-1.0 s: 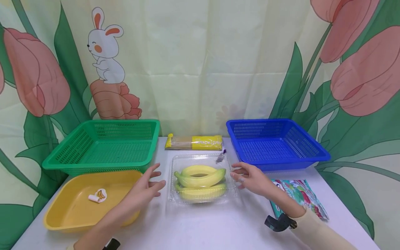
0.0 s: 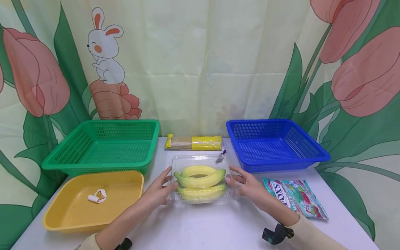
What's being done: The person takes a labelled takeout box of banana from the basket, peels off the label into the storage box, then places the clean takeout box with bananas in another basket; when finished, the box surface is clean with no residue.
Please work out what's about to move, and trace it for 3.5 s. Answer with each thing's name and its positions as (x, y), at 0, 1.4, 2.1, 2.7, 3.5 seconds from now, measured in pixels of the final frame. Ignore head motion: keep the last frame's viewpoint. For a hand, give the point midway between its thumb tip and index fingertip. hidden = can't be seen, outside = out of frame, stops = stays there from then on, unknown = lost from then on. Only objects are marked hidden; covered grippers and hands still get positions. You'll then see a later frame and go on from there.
clear plastic takeout box of bananas: (200, 181) (192, 165) (176, 144) (161, 137) hidden
left hand: (175, 175) (165, 162) (147, 141) (132, 133) unknown
right hand: (229, 174) (225, 161) (209, 140) (190, 133) unknown

